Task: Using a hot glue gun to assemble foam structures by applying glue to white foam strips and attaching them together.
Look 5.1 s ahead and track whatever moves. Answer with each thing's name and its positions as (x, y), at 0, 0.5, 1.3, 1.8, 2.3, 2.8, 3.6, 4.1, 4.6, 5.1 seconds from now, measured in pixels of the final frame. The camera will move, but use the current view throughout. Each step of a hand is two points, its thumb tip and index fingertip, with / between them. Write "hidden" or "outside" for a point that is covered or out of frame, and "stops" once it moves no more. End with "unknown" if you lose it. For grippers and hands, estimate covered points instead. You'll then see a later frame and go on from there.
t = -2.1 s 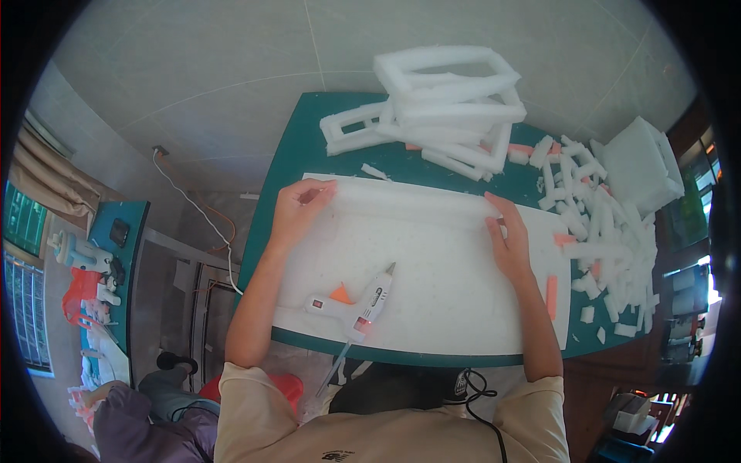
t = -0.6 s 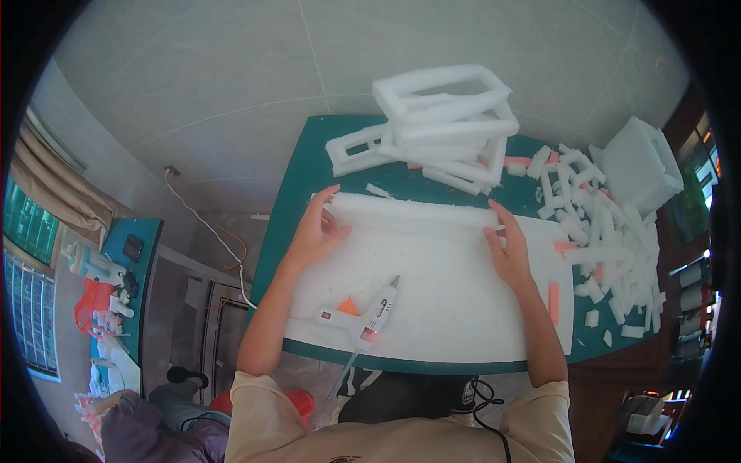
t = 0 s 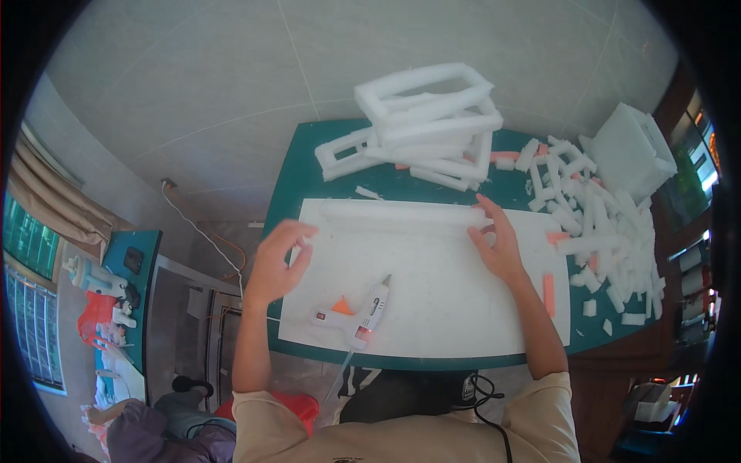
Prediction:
white hot glue gun: (366, 317) (366, 317) (405, 296) (442, 262) (443, 259) (442, 258) (442, 257) (442, 256) (441, 263) (440, 263)
left hand: (304, 251)/(310, 229) (332, 333)/(346, 305) (366, 306)/(386, 291) (406, 277)/(427, 258) (408, 273)/(427, 252) (409, 274)/(427, 252) (413, 271)/(426, 248) (409, 271)/(428, 247) (404, 274)/(428, 251) (404, 274)/(426, 253)
right hand: (472, 231)/(478, 196) (474, 222)/(481, 192) stops

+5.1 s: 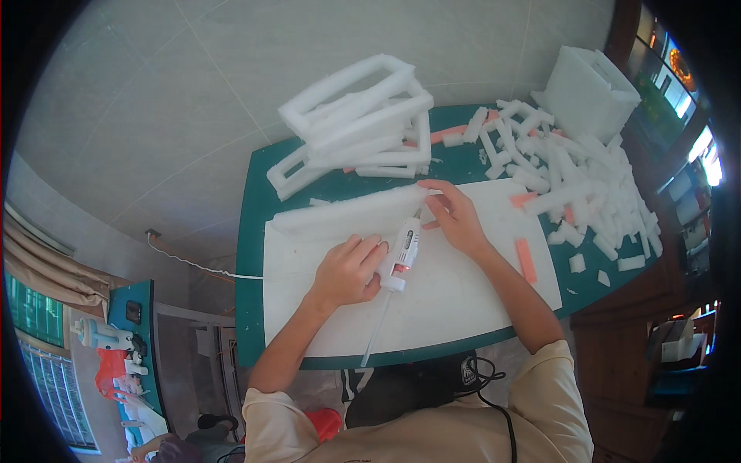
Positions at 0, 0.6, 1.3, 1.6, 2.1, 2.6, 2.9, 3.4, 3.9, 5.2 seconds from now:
white rectangular foam frame: (350, 214) (350, 215) (352, 218) (351, 218) (352, 220) (353, 220) (354, 218) (358, 220) (361, 220) (360, 227)
white hot glue gun: (401, 255) (395, 266) (381, 284) (381, 284) (380, 288) stops
left hand: (369, 273)/(384, 248) (362, 284)/(379, 260) (354, 300)/(366, 278) (353, 300)/(366, 278) (353, 303)/(368, 282) (316, 269)/(321, 253) (279, 216)/(278, 209) (288, 216)/(282, 205) (288, 212)/(288, 208) (288, 236)/(291, 217)
right hand: (429, 200)/(420, 186) (429, 202)/(419, 188) (430, 207)/(422, 195) (430, 210)/(422, 197) (433, 210)/(425, 199) (435, 200)/(425, 195) (434, 201)/(425, 197) (432, 205)/(427, 195) (437, 208)/(429, 192) (438, 219)/(425, 202)

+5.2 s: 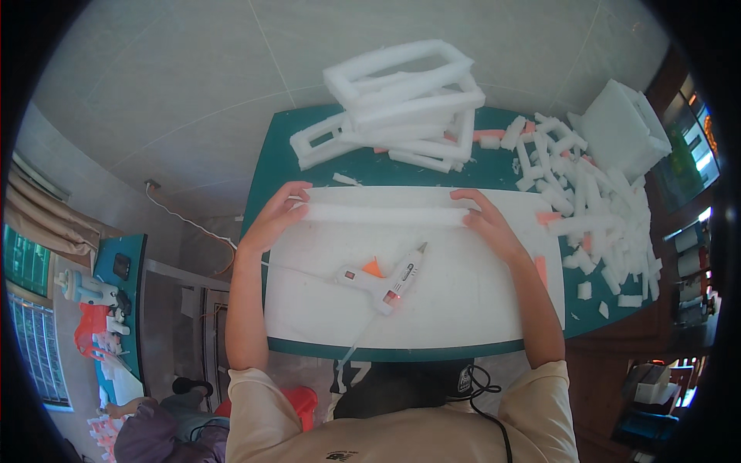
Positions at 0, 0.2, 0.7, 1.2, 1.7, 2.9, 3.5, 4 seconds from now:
left hand: (305, 208)/(310, 188) (309, 202)/(314, 189) (307, 209)/(314, 193) (307, 221)/(316, 197) (307, 238)/(316, 200) (306, 233)/(307, 187) (301, 200)/(311, 191) (301, 200)/(312, 192)
right hand: (466, 219)/(455, 199) (467, 219)/(454, 199) (467, 220)/(456, 196) (470, 228)/(453, 204) (472, 240)/(453, 211) (472, 235)/(470, 203) (466, 217)/(471, 182) (472, 212)/(472, 182)

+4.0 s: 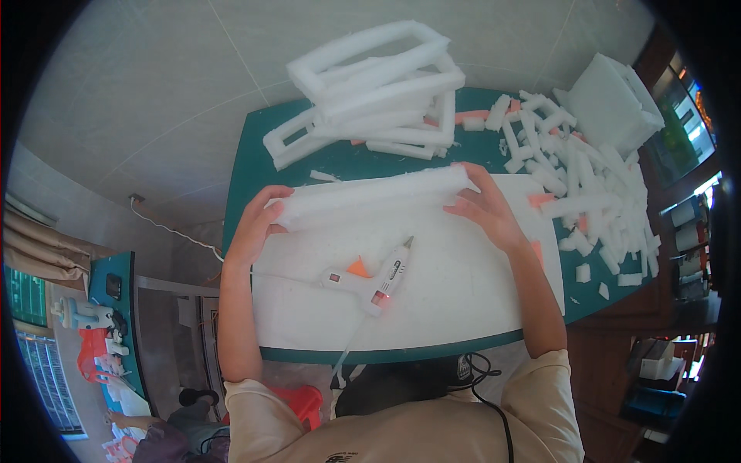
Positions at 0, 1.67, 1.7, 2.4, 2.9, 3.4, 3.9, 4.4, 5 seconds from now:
left hand: (278, 203)/(289, 193) (283, 228)/(285, 189) (284, 230)/(285, 189) (283, 217)/(287, 191) (282, 207)/(288, 192) (285, 208)/(289, 194) (286, 207)/(289, 194) (288, 212)/(291, 194) (291, 224)/(288, 185)
right hand: (458, 200)/(456, 168) (474, 206)/(464, 167) (474, 207)/(466, 168) (466, 199)/(463, 178) (467, 188)/(458, 180) (466, 188)/(457, 180) (466, 189)/(457, 179) (467, 189)/(457, 177) (472, 203)/(462, 173)

